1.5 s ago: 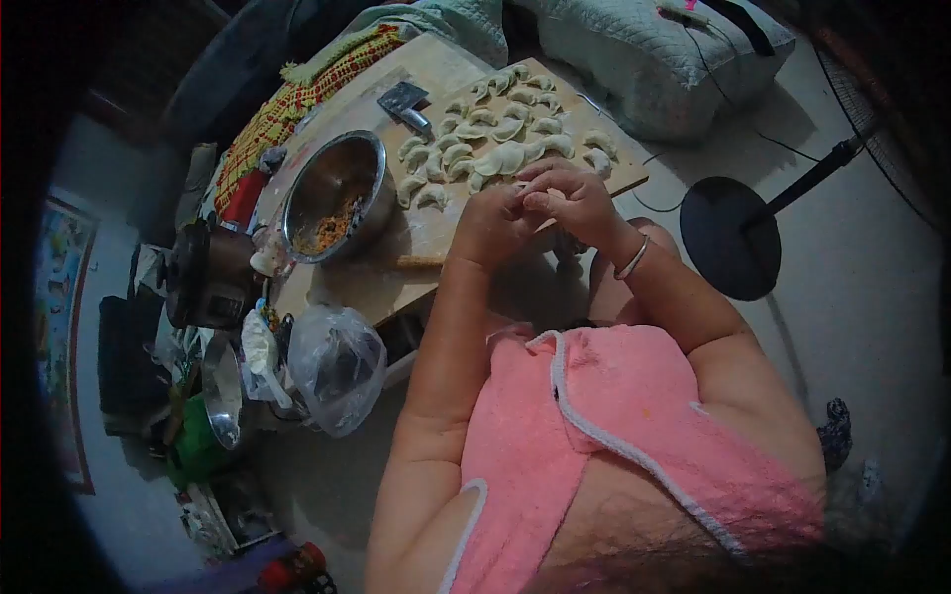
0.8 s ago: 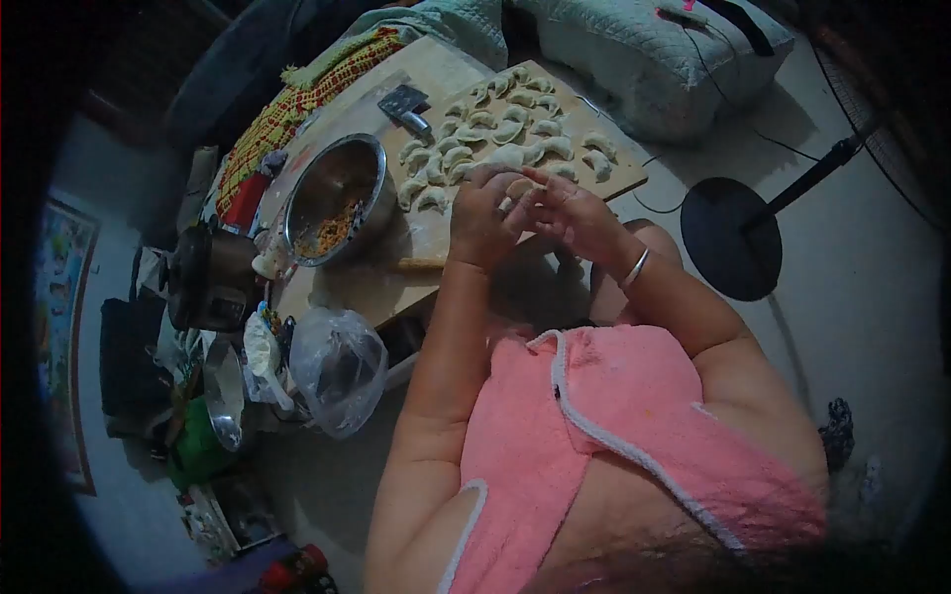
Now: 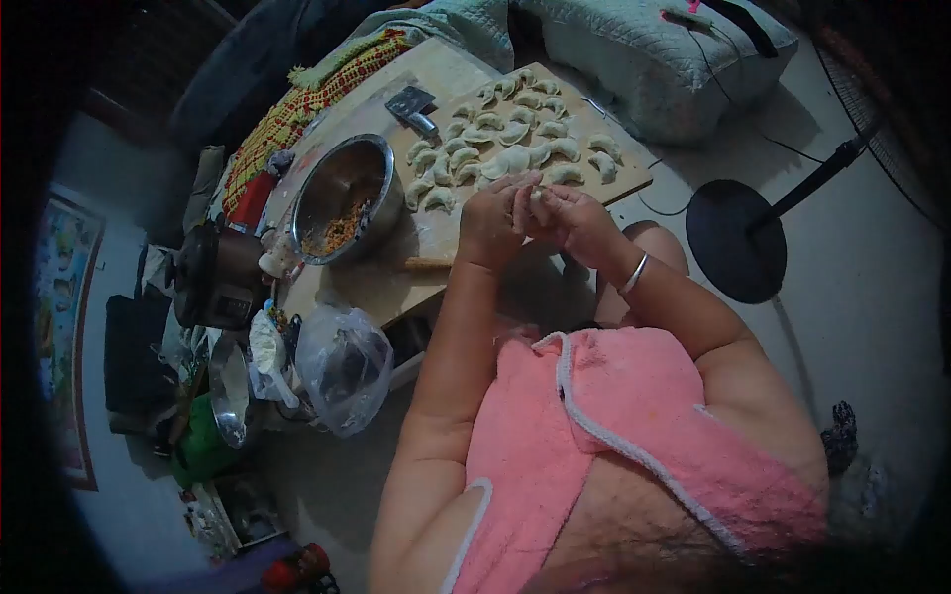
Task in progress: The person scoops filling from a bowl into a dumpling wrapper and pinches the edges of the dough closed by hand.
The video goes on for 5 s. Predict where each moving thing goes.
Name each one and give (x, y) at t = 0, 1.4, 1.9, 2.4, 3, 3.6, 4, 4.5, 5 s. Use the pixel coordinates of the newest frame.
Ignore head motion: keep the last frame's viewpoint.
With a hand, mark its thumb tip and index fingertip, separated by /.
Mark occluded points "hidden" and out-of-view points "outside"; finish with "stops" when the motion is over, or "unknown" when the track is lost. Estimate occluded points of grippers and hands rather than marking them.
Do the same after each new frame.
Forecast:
crescent dumpling: (536, 198) (534, 191) (536, 196) (535, 201) (534, 202) (531, 217) (529, 214) (531, 219) (534, 223)
left hand: (526, 189)/(536, 177) (531, 192)/(519, 204) (531, 192)/(527, 203) (536, 194)/(531, 211) (528, 192)/(522, 208) (528, 190)/(523, 205) (525, 187)/(522, 203) (525, 188)/(525, 198) (522, 191)/(522, 195)
right hand: (546, 191)/(525, 196) (546, 188)/(533, 176) (543, 195)/(531, 183) (541, 204)/(530, 184) (543, 205)/(531, 178) (541, 197)/(533, 183) (537, 209)/(526, 200) (536, 212)/(526, 191) (540, 219)/(526, 194)

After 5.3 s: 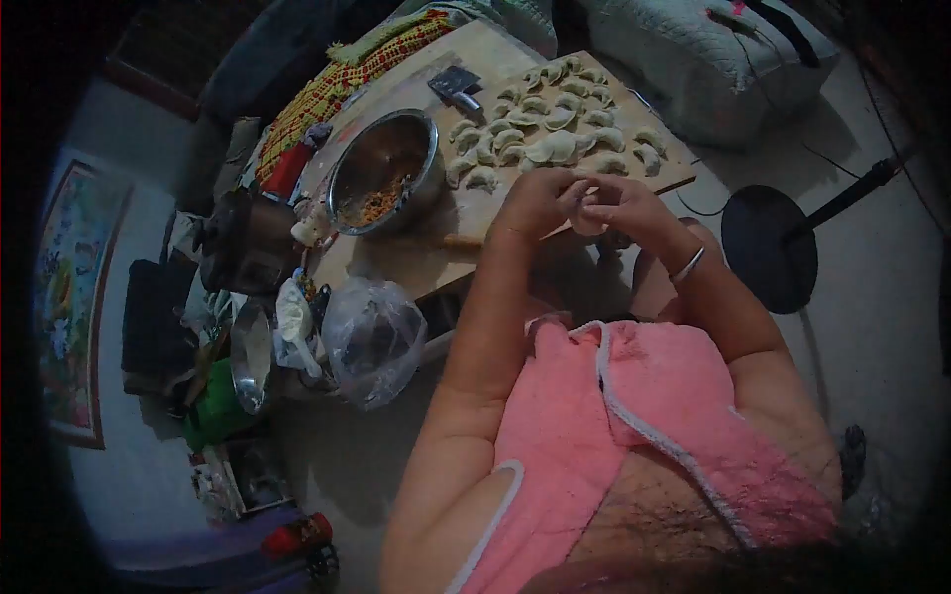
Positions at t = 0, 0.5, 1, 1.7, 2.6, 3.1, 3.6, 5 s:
crescent dumpling: (587, 212) (596, 198) (588, 197) (562, 198) (523, 197) (511, 187) stops
round dumpling wrapper: (542, 150) (542, 150) (542, 150) (542, 150) (544, 129) (526, 130) (477, 176) (500, 189)
left hand: (583, 183)/(584, 182) (577, 181)/(583, 174) (583, 194)/(582, 181) (562, 210)/(551, 186) (519, 200)/(510, 187) (506, 180)/(507, 180) (476, 167)/(488, 172) (507, 179)/(511, 171)
right hand: (588, 209)/(572, 179) (607, 172)/(573, 182) (584, 200)/(571, 180) (575, 210)/(561, 199) (543, 161)/(546, 151) (527, 138)/(530, 134) (499, 191)/(499, 179) (514, 175)/(516, 180)

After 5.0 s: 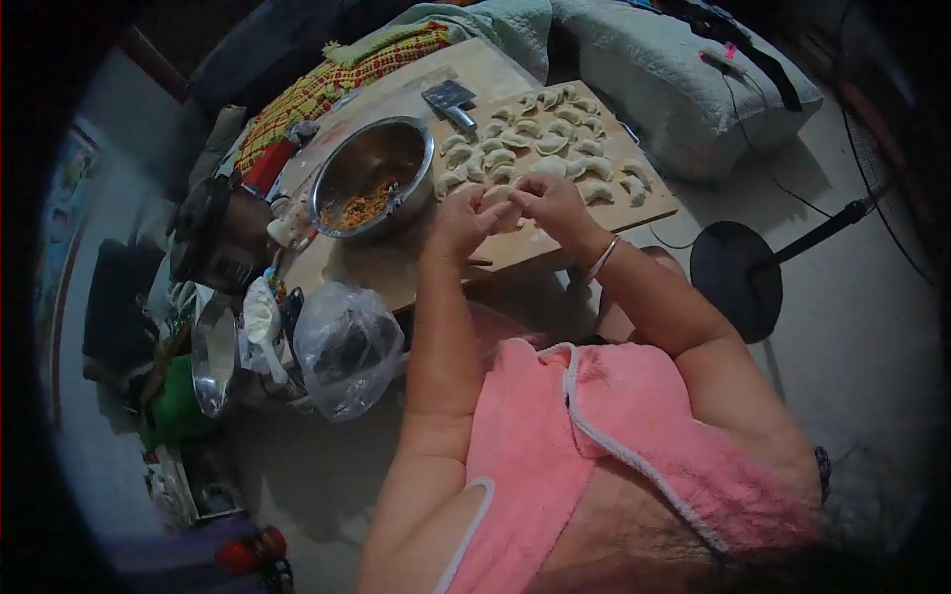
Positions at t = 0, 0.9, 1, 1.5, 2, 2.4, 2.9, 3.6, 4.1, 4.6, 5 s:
round dumpling wrapper: (501, 205) (419, 222) (417, 223) (407, 239) (400, 238) (419, 233) (410, 233) (385, 257) (315, 256) (332, 210) (328, 196)
dark chopsticks: (394, 198) (394, 198) (394, 198) (388, 203) (377, 185) (405, 148) (405, 157) (380, 186) (384, 177) (372, 151) (344, 200)
left hand: (504, 196)/(508, 189) (431, 217)/(434, 213) (432, 222)/(431, 217) (421, 233)/(420, 227) (413, 225)/(421, 210) (426, 239)/(431, 227) (424, 236)/(422, 228) (395, 241)/(400, 252) (313, 232)/(328, 240) (308, 193)/(314, 203) (293, 181)/(324, 187)
right hand: (510, 193)/(511, 199) (443, 226)/(440, 211) (439, 225)/(436, 211) (408, 222)/(397, 197) (368, 190)/(369, 180) (380, 143)/(394, 139) (383, 152)/(395, 156) (380, 156)/(383, 164) (397, 139)/(394, 153) (385, 114)/(380, 124) (345, 216)/(339, 211)

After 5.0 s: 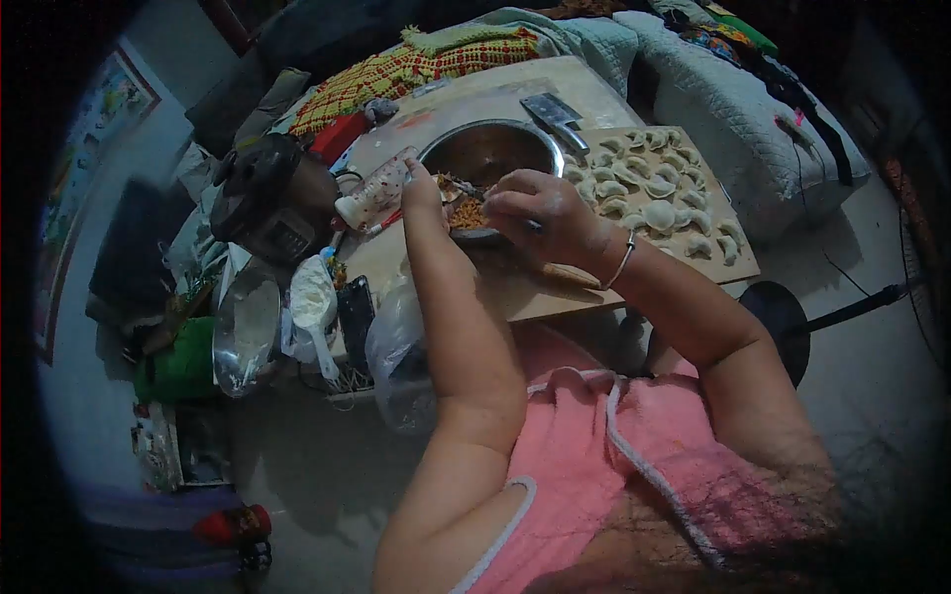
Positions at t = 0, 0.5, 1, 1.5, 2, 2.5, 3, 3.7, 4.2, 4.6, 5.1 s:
round dumpling wrapper: (443, 187) (441, 191) (408, 206) (408, 206) (407, 207) (409, 208) (408, 208) (430, 201) (461, 182) (500, 184) (458, 186)
dark chopsticks: (487, 199) (509, 164) (491, 177) (488, 174) (487, 165) (489, 170) (488, 169) (505, 150) (494, 192) (499, 211) (526, 192)
left hand: (403, 158)/(430, 175) (404, 160)/(430, 174) (378, 179)/(405, 189) (378, 184)/(403, 192) (383, 183)/(403, 196) (381, 183)/(399, 195) (380, 185)/(402, 193) (397, 171)/(412, 185) (425, 153)/(442, 170) (552, 208)/(541, 181) (415, 161)/(454, 174)
right hand: (496, 219)/(494, 212) (513, 142)/(514, 147) (490, 146)/(489, 161) (506, 133)/(500, 148) (488, 143)/(493, 149) (496, 143)/(494, 153) (510, 136)/(503, 147) (528, 129)/(524, 130) (503, 213)/(504, 206) (524, 255)/(514, 248) (539, 182)/(538, 178)

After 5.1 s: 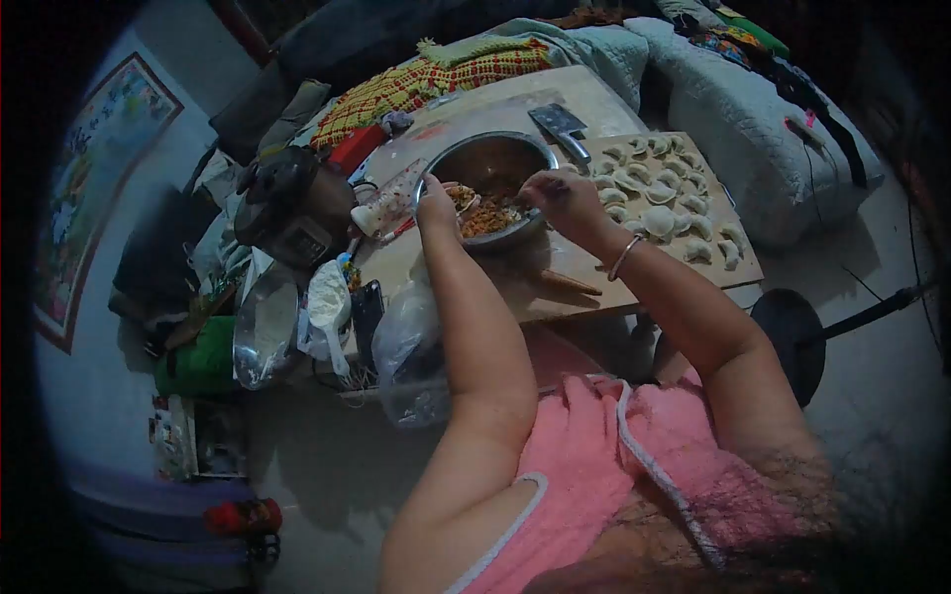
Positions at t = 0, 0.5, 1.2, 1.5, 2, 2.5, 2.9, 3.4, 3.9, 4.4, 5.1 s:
round dumpling wrapper: (459, 196) (477, 191) (654, 214) (684, 242) (703, 253) (707, 267) (705, 270) (715, 270) (710, 277) (709, 276) (711, 267)
left hand: (419, 173)/(456, 185) (444, 159)/(472, 167) (661, 163)/(664, 189) (705, 202)/(688, 220) (707, 264)/(711, 234) (715, 274)/(716, 263) (705, 261)/(709, 254) (715, 276)/(719, 266) (708, 261)/(720, 253) (705, 272)/(718, 257) (704, 292)/(713, 282)
right hand: (530, 191)/(529, 187) (538, 214)/(524, 196) (699, 185)/(646, 181) (727, 212)/(675, 207) (745, 233)/(697, 225) (739, 244)/(694, 234) (739, 246)/(699, 236) (745, 246)/(701, 239) (719, 256)/(700, 244) (718, 257)/(703, 247) (714, 271)/(702, 249)

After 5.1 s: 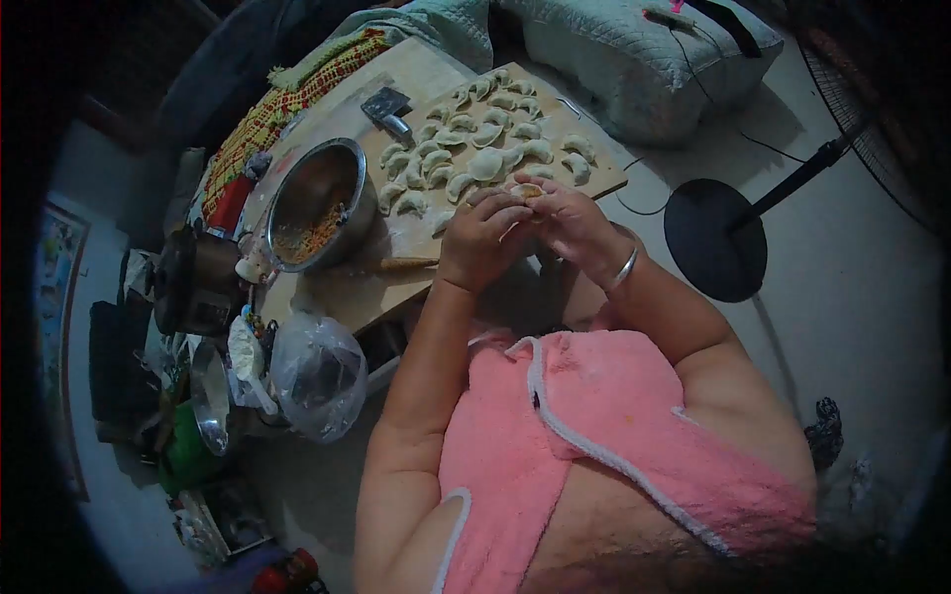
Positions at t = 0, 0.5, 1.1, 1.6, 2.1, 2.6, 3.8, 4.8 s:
round dumpling wrapper: (528, 195) (531, 202) (540, 210) (536, 205) stops
left hand: (527, 224)/(529, 210) (521, 217)/(521, 208) (533, 220)/(533, 209) (532, 211)/(532, 201) (531, 210)/(528, 203) (530, 205)/(532, 196) (532, 203)/(536, 187) (528, 196)/(529, 186)
right hand: (533, 197)/(517, 178) (538, 183)/(514, 177) (531, 189)/(512, 180) (534, 187)/(514, 178) (537, 194)/(517, 174) (538, 191)/(519, 173) (554, 176)/(533, 157) (552, 167)/(523, 159)

